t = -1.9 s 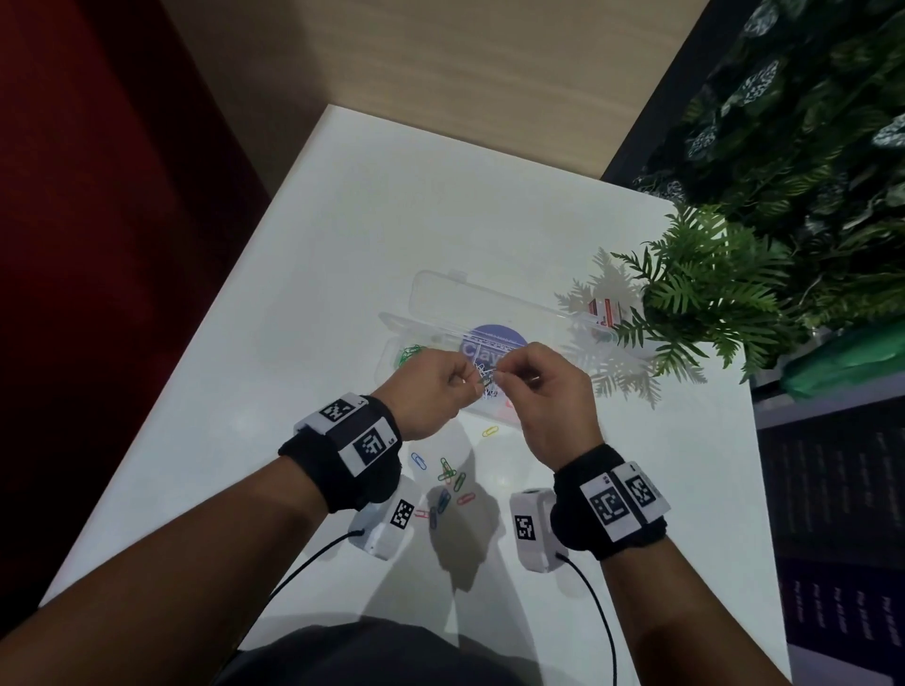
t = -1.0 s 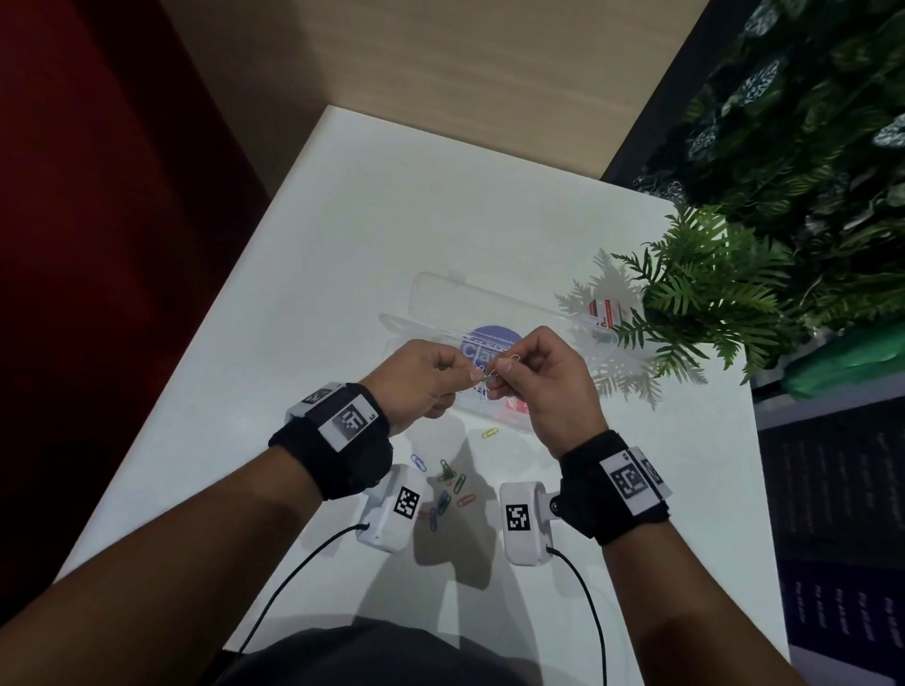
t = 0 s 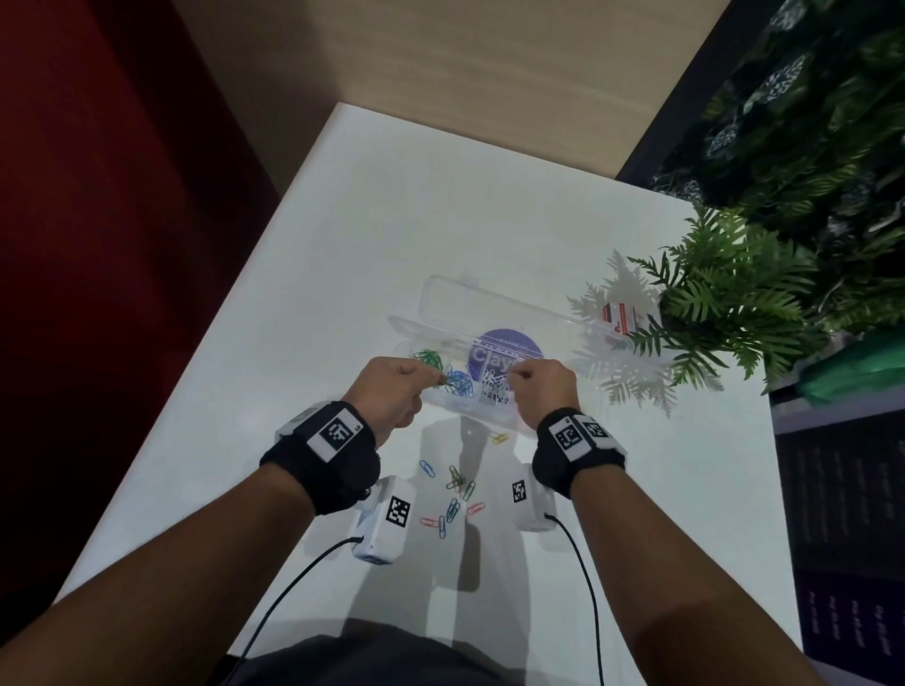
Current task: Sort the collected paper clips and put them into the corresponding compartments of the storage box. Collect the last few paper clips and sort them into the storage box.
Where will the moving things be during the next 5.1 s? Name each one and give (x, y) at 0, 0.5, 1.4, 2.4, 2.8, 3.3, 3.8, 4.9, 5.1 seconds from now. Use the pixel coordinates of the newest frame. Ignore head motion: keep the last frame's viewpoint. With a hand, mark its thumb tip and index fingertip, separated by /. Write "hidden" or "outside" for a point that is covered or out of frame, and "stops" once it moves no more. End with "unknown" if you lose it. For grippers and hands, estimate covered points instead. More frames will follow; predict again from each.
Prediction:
white paper clip: hidden hidden hidden (399, 386) (389, 397) (375, 386) (402, 392) hidden hidden
left hand: (433, 375)/(443, 386) (392, 340)/(419, 364) (413, 399)/(445, 360) (380, 330)/(438, 348) (376, 342)/(429, 364) (346, 331)/(408, 348) (384, 341)/(442, 374) (381, 338)/(445, 363) (374, 338)/(416, 361)
right hand: (516, 374)/(504, 382) (451, 358)/(449, 362) (436, 389)/(424, 388) (418, 383)/(394, 363) (451, 382)/(450, 387) (403, 358)/(395, 350) (420, 396)/(389, 392) (423, 395)/(403, 393) (434, 359)/(424, 362)

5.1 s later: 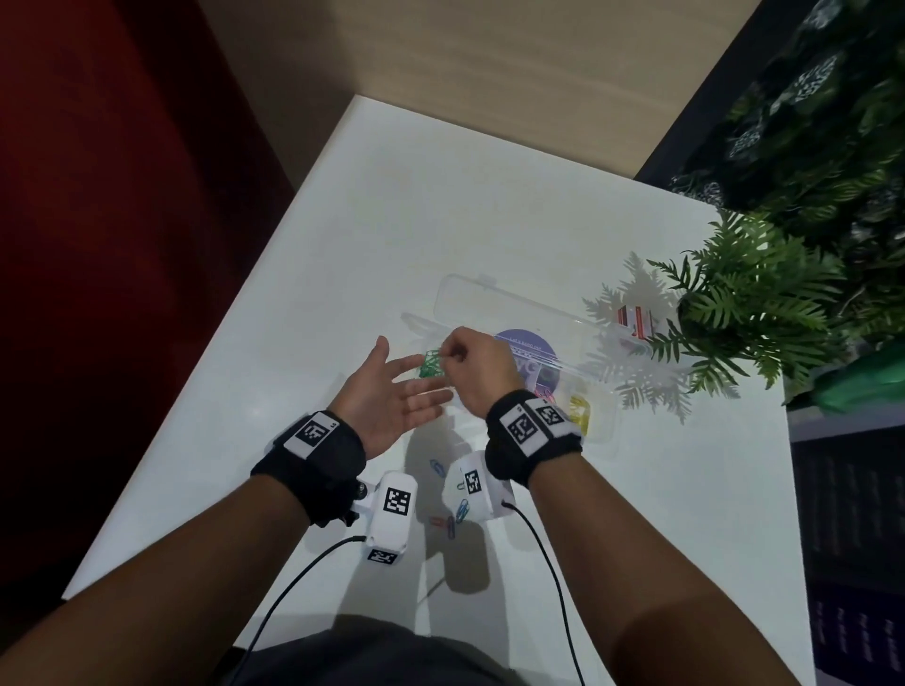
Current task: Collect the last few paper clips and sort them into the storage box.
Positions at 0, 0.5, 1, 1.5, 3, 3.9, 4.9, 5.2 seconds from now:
blue paper clip: (438, 468) (438, 468) (438, 468) (444, 489) hidden hidden hidden hidden
bunch of coloured paper clips: (461, 502) (461, 502) (461, 502) (470, 503) (456, 493) (397, 463) (384, 469) (387, 471)
left hand: (390, 336)/(430, 360) (392, 385)/(402, 379) (429, 466)/(439, 432) (437, 529)/(451, 461) (450, 501)/(457, 483) (417, 423)/(411, 442) (403, 440)/(413, 446) (405, 435)/(415, 449)
right hand: (449, 358)/(439, 361) (471, 385)/(469, 387) (510, 483)/(507, 439) (478, 524)/(476, 478) (460, 500)/(453, 488) (495, 473)/(486, 460) (458, 485)/(449, 467) (459, 475)/(459, 470)

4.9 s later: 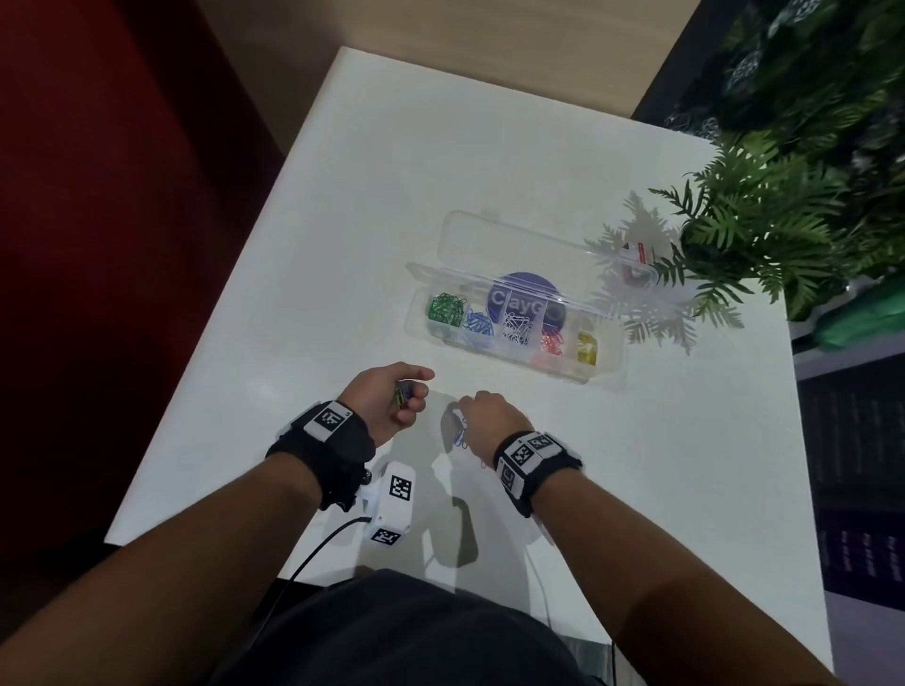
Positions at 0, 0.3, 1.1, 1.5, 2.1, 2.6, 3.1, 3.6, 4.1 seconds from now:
bunch of coloured paper clips: (403, 393) (406, 396) (405, 404) (416, 414) (415, 413) (432, 424) (413, 419) (416, 431) (412, 430)
left hand: (417, 375)/(428, 379) (419, 371)/(431, 382) (402, 350)/(421, 395) (419, 364)/(435, 403) (427, 381)/(427, 410) (441, 371)/(451, 411) (426, 383)/(422, 414) (428, 397)/(424, 426) (423, 396)/(420, 424)
right hand: (473, 421)/(463, 406) (474, 409)/(473, 406) (476, 438)/(469, 444) (466, 412)/(469, 412) (477, 431)/(467, 433) (448, 415)/(450, 415) (489, 464)/(496, 467) (479, 504)/(462, 520) (471, 494)/(468, 483)

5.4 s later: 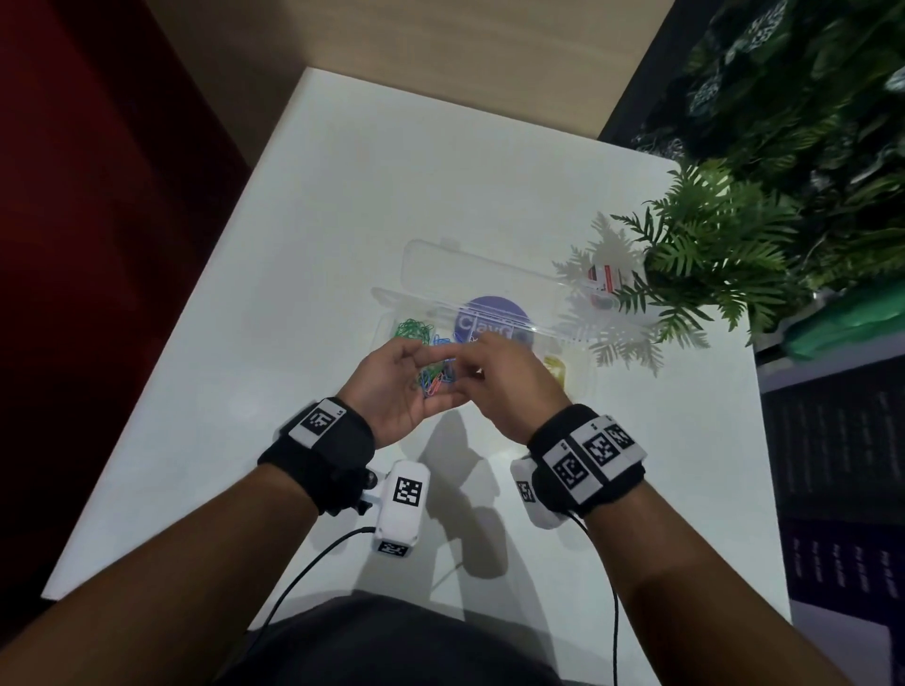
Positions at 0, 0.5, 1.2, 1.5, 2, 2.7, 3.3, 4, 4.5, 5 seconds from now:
bunch of coloured paper clips: (434, 378) (433, 377) (438, 372) (403, 378) (390, 365) (408, 369) (408, 372) (393, 370) (417, 364) (438, 365)
left hand: (426, 345)/(469, 354) (426, 335)/(468, 356) (418, 309)/(476, 353) (377, 319)/(430, 356) (370, 319)/(416, 342) (400, 335)/(439, 347) (403, 333)/(442, 351) (388, 335)/(425, 348) (412, 340)/(448, 346) (441, 343)/(472, 346)
right hand: (457, 378)/(430, 378) (471, 374)/(468, 373) (455, 365)/(447, 368) (439, 326)/(443, 328) (415, 338)/(412, 335) (429, 373)/(435, 381) (436, 365)/(434, 370) (455, 325)/(453, 327) (424, 386)/(428, 388) (527, 345)/(518, 352)

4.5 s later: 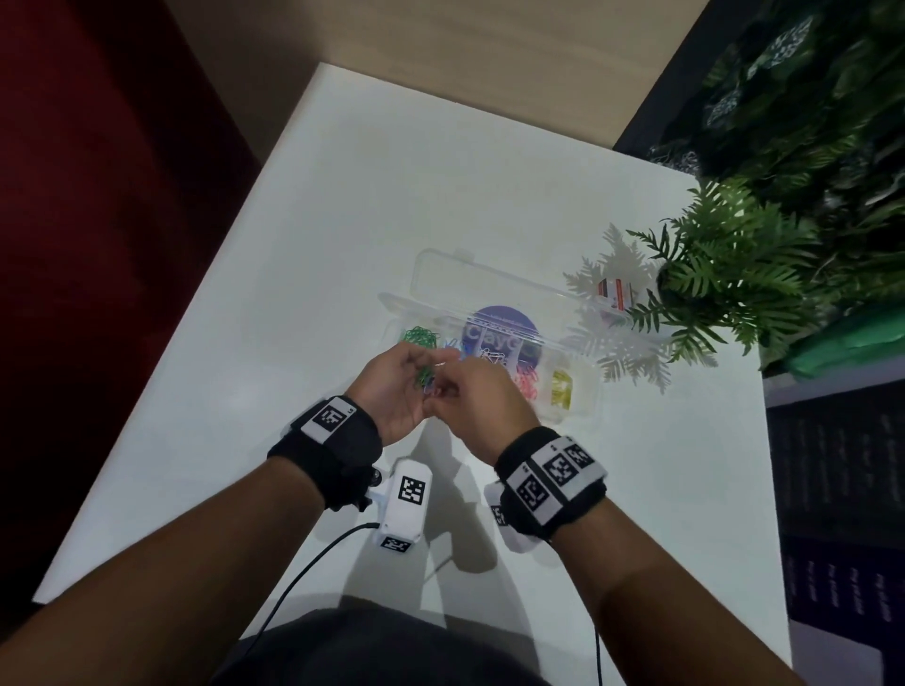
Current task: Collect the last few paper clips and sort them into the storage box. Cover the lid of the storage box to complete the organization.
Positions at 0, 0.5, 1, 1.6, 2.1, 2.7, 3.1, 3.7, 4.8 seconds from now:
yellow paper clip: hidden hidden hidden hidden (405, 374) (417, 379) (425, 382) (386, 377) hidden
bunch of coloured paper clips: (426, 378) (448, 380) (455, 378) (430, 376) (393, 374) hidden hidden hidden hidden
left hand: (422, 353)/(458, 360) (452, 357)/(483, 361) (452, 351)/(488, 358) (430, 349)/(471, 359) (385, 333)/(428, 352) (384, 316)/(452, 352) (401, 318)/(462, 363) (372, 338)/(413, 355) (437, 320)/(446, 319)
right hand: (434, 402)/(437, 404) (539, 363)/(529, 368) (460, 395)/(445, 369) (447, 381)/(438, 374) (466, 330)/(459, 337) (411, 374)/(400, 371) (444, 347)/(439, 348) (435, 332)/(428, 332) (578, 378)/(579, 386)

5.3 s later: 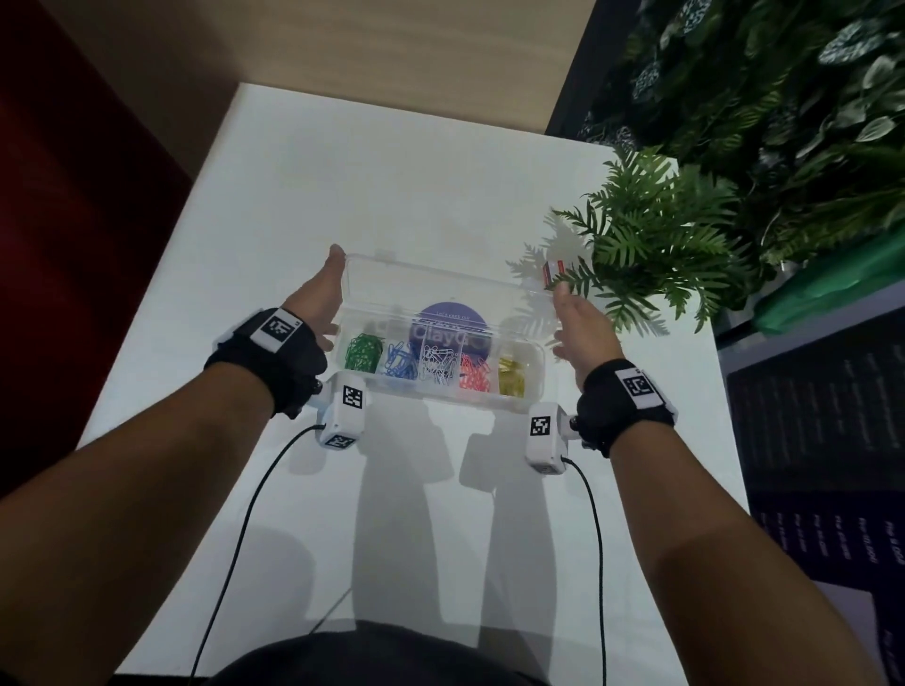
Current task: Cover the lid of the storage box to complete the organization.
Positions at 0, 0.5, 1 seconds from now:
clear plastic storage box: (441, 339) (438, 359) (436, 362)
left hand: (338, 243)/(340, 266) (355, 350)/(362, 331) (363, 374)/(373, 339)
right hand: (559, 276)/(551, 296) (527, 368)/(528, 361) (504, 402)/(514, 366)

